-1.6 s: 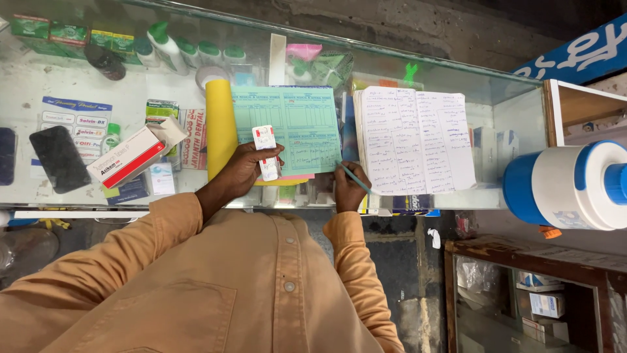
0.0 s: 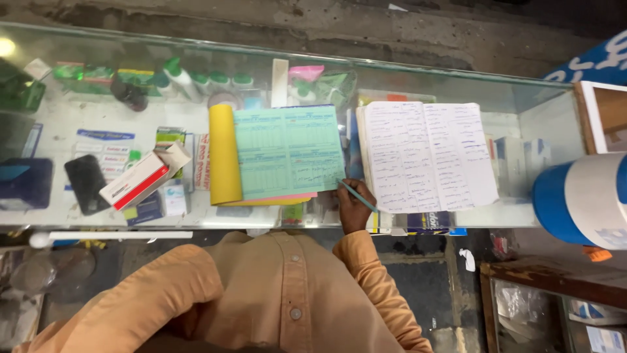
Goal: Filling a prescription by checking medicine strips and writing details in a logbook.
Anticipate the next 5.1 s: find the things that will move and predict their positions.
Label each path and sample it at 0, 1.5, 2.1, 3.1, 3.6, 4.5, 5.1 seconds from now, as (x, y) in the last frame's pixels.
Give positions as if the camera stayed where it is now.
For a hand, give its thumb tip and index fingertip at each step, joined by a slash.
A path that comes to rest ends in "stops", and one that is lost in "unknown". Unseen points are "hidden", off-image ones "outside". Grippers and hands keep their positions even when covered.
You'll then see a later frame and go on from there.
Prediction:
teal pen: (358, 195) (360, 196) (295, 208) (315, 250) outside outside outside
white and red medicine strip: hidden (202, 189) (238, 185) (251, 219) hidden hidden hidden
white medicine carton with red stripe: (137, 180) (137, 180) (137, 180) (213, 215) (377, 313) outside outside
right hand: (340, 185)/(341, 182) (341, 185)/(343, 184) (258, 201)/(260, 189) (282, 218)/(280, 208) (426, 336)/(426, 321) outside outside

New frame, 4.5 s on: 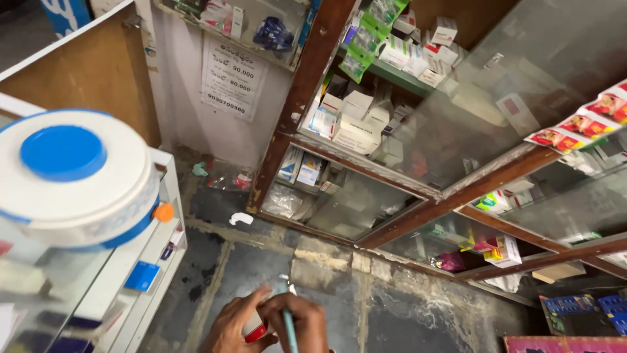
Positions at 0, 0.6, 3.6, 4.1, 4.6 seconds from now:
teal pen: (290, 330) (349, 213) hidden hidden hidden
white medicine carton with red stripe: (256, 328) (327, 215) outside outside outside
left hand: (271, 338)/(265, 284) (327, 229)/(325, 200) outside outside (381, 39)/(374, 23)
right hand: (269, 313)/(270, 313) (335, 210)/(338, 210) unknown

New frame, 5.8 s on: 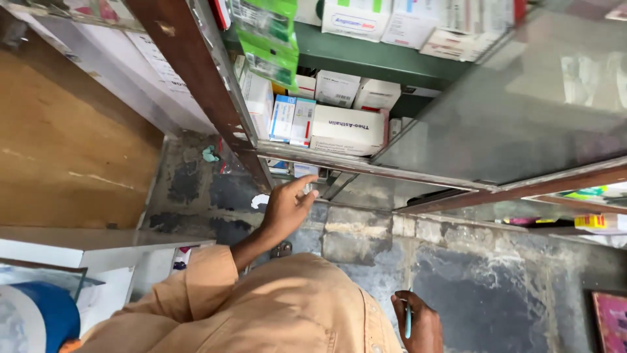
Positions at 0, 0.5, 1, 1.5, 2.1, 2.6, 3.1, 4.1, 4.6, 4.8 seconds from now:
teal pen: (408, 321) (432, 340) outside outside outside outside outside outside outside outside
pink cardboard medicine box: hidden hidden hidden hidden hidden (530, 213) (530, 213) (504, 186) (492, 173) (485, 177)
left hand: (316, 194)/(316, 176) (282, 242)/(284, 229) (270, 253)/(267, 247) (303, 243)/(304, 236) (334, 247)/(334, 243) (340, 256)/(338, 249) (374, 266)/(377, 260) (474, 235)/(485, 211) (480, 184)/(483, 175) (470, 195)/(476, 187)
right hand: (396, 299)/(400, 295) (420, 321)/(426, 318) (454, 342)/(460, 340) (458, 351)/(464, 351) outside outside outside outside unknown

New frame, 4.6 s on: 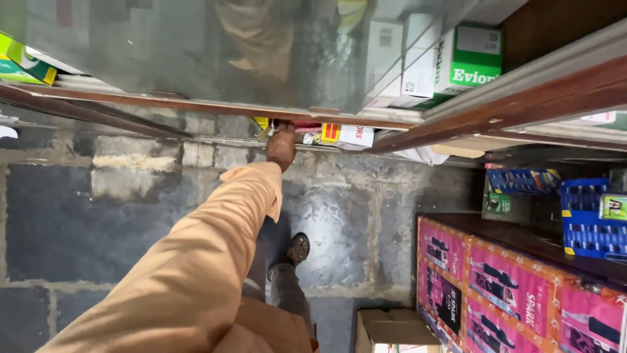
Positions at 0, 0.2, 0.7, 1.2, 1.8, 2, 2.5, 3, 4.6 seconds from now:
teal pen: outside (344, 350) (347, 318) (305, 314) outside outside (340, 330) (336, 295) hidden
pink cardboard medicine box: (304, 128) (294, 134) (291, 218) (298, 265) (299, 277) (297, 282) (315, 294) (305, 300) (323, 149)
pink tablet blister strip: hidden hidden hidden hidden (290, 292) (293, 293) (306, 314) (303, 295) (403, 352)
left hand: (290, 142)/(293, 132) (277, 155)/(282, 146) (242, 275)/(255, 257) (233, 326)/(250, 314) (225, 346)/(241, 329) (224, 350)/(242, 333) outside/(261, 347) outside/(259, 351) (310, 157)/(315, 141)

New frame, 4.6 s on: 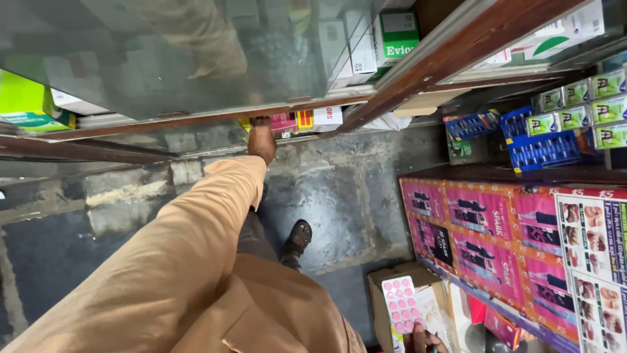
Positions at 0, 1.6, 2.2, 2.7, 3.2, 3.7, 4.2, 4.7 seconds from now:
pink tablet blister strip: (402, 304) outside outside outside hidden hidden hidden hidden
left hand: (269, 133)/(269, 115) outside outside outside unknown

